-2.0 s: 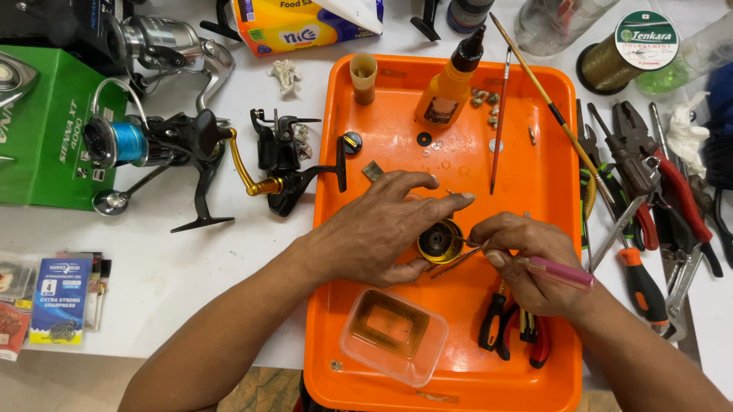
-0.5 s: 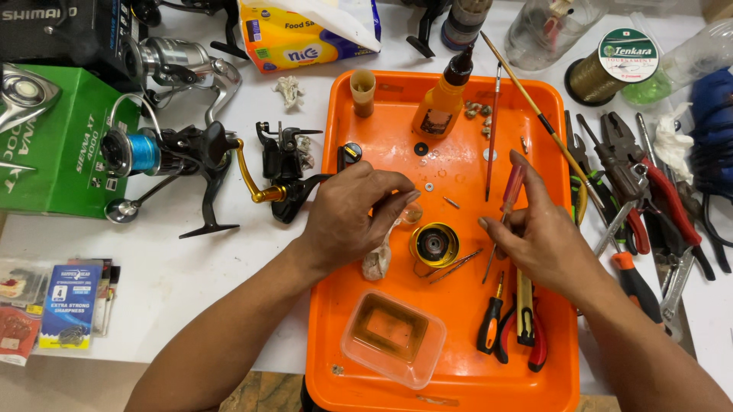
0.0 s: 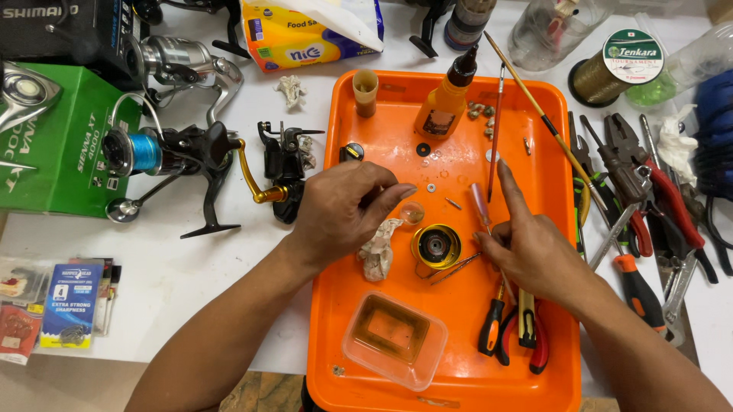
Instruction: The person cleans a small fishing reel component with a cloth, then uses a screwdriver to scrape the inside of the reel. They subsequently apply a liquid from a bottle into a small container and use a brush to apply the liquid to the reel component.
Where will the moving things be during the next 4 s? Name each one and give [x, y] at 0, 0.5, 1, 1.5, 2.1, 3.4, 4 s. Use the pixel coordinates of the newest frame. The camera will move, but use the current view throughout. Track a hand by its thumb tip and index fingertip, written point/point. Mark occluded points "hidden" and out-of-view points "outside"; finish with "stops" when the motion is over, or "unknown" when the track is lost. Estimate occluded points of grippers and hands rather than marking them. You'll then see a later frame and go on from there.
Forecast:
left hand: [406, 185]/[390, 187] [400, 201]/[427, 198] [416, 200]/[431, 189] [422, 208]/[416, 207] [406, 185]/[411, 173] [383, 244]/[359, 236] [327, 183]/[333, 174]
right hand: [479, 239]/[498, 159] [471, 241]/[479, 177] [478, 236]/[475, 184] [475, 237]/[479, 182] [486, 225]/[478, 179] [499, 195]/[504, 191] [553, 173]/[561, 147]

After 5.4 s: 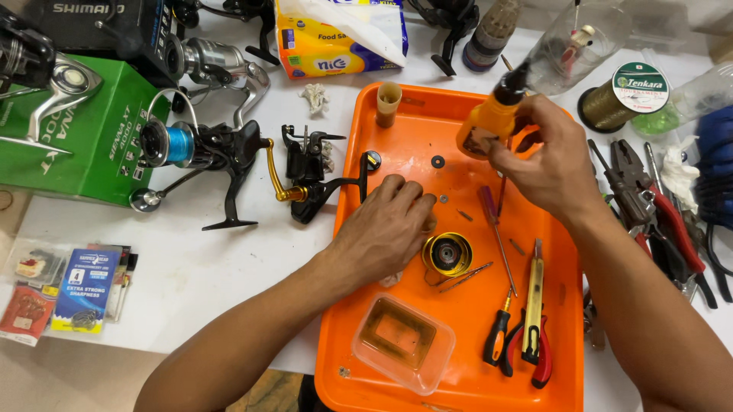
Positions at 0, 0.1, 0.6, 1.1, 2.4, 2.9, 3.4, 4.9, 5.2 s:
orange squeeze bottle with black nozzle: [494, 116] [523, 118] [540, 192] [534, 221] [532, 225] [539, 218] [566, 115] [459, 112] [459, 112]
small clear plastic cup: [429, 222] [430, 221] [413, 203] [419, 210] [420, 218] stops
thin red paintbrush: [504, 180] [504, 180] [504, 180] [504, 180] [504, 180] [504, 180] [504, 180] [512, 146] [661, 146]
left hand: [422, 226]/[430, 201] [428, 220]/[420, 218] [408, 216]/[414, 200] [424, 226]/[419, 205] [424, 230]/[422, 206] [424, 230]/[423, 204] [420, 228]/[414, 207] [420, 227]/[417, 207] [424, 231]/[418, 210]
right hand: [491, 144]/[510, 116] [505, 149]/[520, 105] [562, 221]/[561, 177] [559, 238]/[557, 203] [558, 240]/[554, 208] [566, 245]/[565, 201] [544, 157]/[553, 118] [520, 154]/[509, 142] [616, 143]/[603, 126]

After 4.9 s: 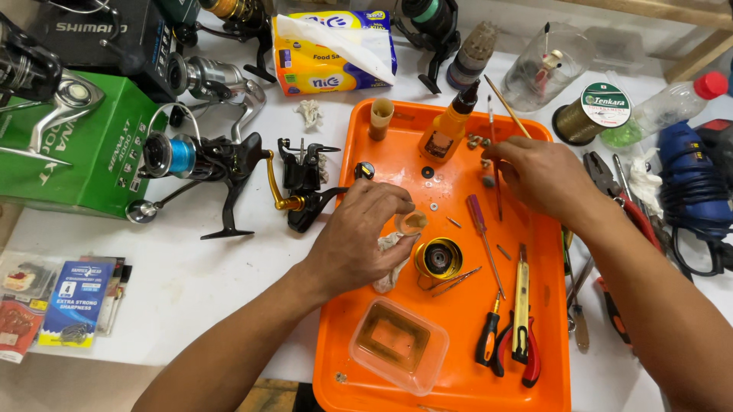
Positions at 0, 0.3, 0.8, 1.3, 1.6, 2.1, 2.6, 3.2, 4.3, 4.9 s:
small clear plastic cup: [411, 221] [411, 223] [421, 236] [422, 239] [422, 240] [422, 241] [423, 242] [423, 243] [419, 235] [422, 237]
thin red paintbrush: [495, 158] [623, 154] [576, 202] [553, 228] [548, 233] [536, 245] [531, 262] [542, 264] [557, 256] [555, 255]
left hand: [413, 233]/[411, 213] [418, 235]/[412, 216] [433, 253]/[424, 224] [435, 253]/[426, 228] [433, 252]/[425, 230] [430, 252]/[425, 230] [433, 252]/[427, 232] [430, 252]/[429, 230] [419, 250]/[427, 222] [424, 252]/[427, 224]
right hand: [502, 166]/[492, 155] [585, 152]/[574, 138] [533, 214]/[513, 212] [505, 236]/[489, 233] [503, 237]/[489, 237] [493, 247]/[477, 245] [487, 259]/[468, 254] [498, 257]/[476, 251] [510, 255]/[489, 248] [504, 258]/[482, 247]

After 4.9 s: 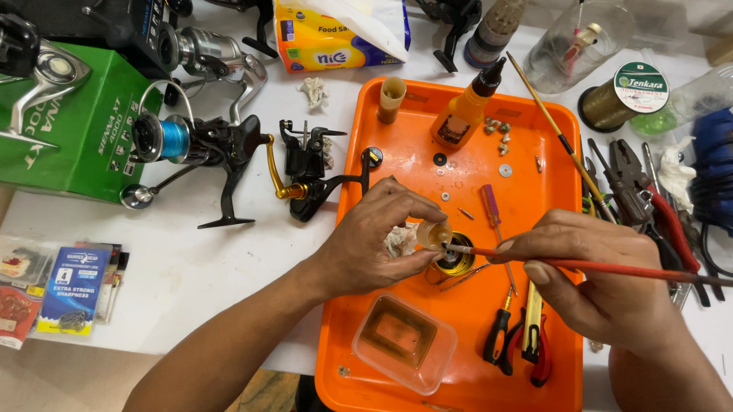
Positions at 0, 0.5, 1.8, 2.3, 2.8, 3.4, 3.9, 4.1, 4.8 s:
thin red paintbrush: [589, 265] [580, 276] [574, 267] [570, 268] [571, 266] [568, 273] [560, 279] [565, 282] [559, 275]
left hand: [436, 250]/[441, 220] [441, 252]/[444, 223] [436, 250]/[450, 228] [437, 249]/[448, 226] [435, 250]/[451, 226] stops
right hand: [528, 264]/[502, 250] [520, 265]/[500, 254] [523, 258]/[499, 250] [523, 259]/[501, 252] [522, 259]/[499, 249] [515, 265]/[497, 252] [514, 267]/[491, 256] [520, 268]/[493, 259] [513, 269]/[492, 257]

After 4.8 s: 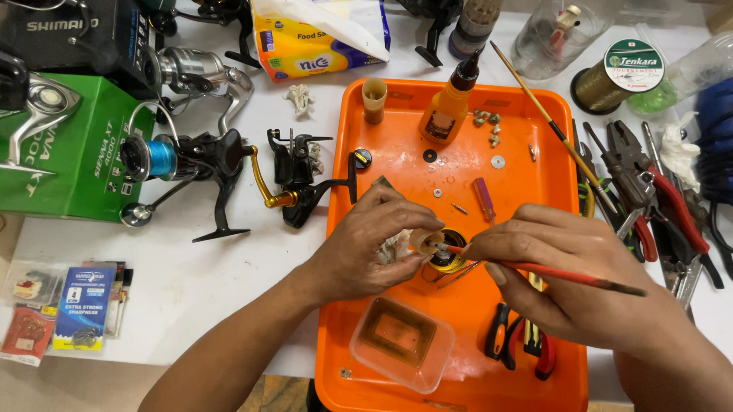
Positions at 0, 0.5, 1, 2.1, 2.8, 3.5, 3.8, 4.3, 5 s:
thin red paintbrush: [538, 269] [537, 271] [552, 263] [540, 262] [534, 280] [551, 283] [551, 277] [545, 273] [530, 269]

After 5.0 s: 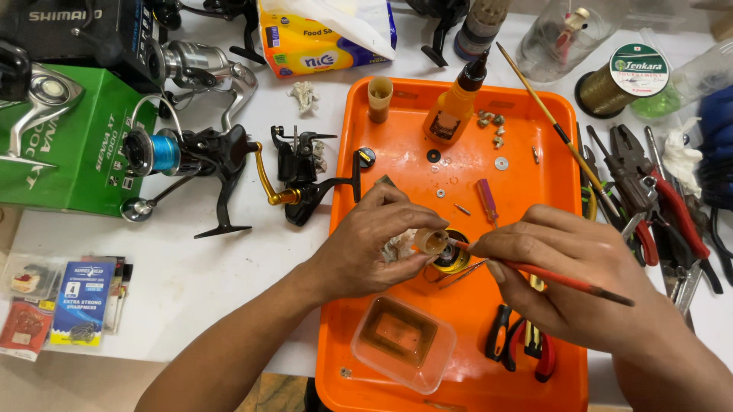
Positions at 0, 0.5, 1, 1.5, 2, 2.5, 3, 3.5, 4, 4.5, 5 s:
thin red paintbrush: [537, 270] [558, 260] [560, 259] [556, 263] [553, 258] [548, 257] [544, 248] [541, 246] [561, 287] [556, 326] [576, 317]
right hand: [494, 261]/[475, 253] [506, 252]/[489, 245] [508, 248]/[483, 242] [504, 256]/[483, 248] [502, 257]/[481, 246] [498, 252]/[479, 245] [499, 246]/[480, 237] [497, 249]/[480, 244] [512, 274]/[488, 258] [530, 318]/[501, 292] [544, 303]/[511, 289]

